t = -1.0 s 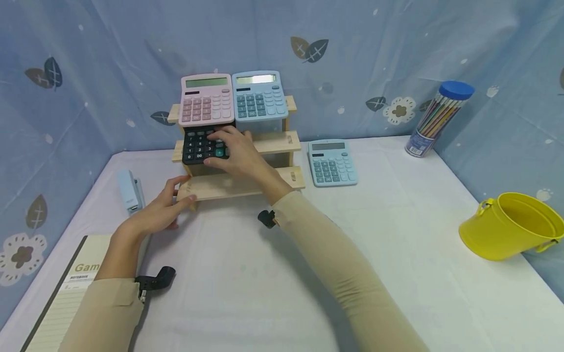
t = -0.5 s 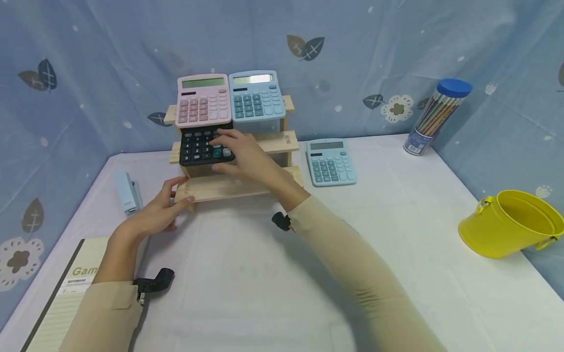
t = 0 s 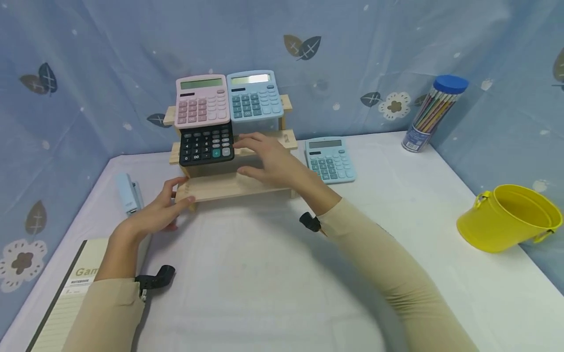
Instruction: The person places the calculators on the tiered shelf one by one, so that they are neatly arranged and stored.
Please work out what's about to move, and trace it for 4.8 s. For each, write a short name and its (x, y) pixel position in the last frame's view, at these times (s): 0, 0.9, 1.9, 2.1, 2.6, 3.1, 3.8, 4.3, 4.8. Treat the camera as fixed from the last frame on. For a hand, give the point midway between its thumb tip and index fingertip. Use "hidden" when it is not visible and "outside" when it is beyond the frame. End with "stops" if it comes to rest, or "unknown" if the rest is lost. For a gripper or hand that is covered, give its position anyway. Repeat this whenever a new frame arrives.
light blue calculator: (330, 160) (330, 160) (330, 160) (330, 160) (329, 161) (328, 160) (328, 159) (328, 150) (321, 144)
right hand: (236, 158) (294, 144) (319, 142) (320, 146) (323, 148) (321, 155) (324, 151) (327, 143) (319, 143)

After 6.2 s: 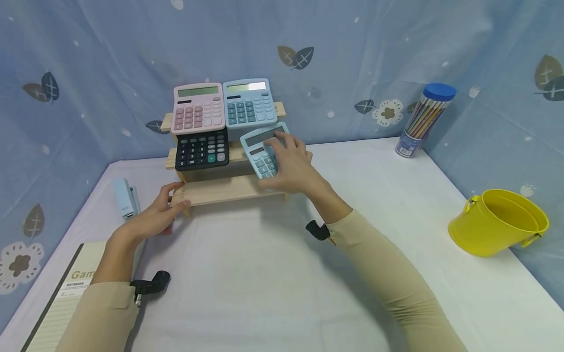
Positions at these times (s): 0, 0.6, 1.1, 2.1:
light blue calculator: (269, 153) (262, 154) (257, 152) (252, 143)
right hand: (262, 161) (257, 163) (255, 163) (247, 152)

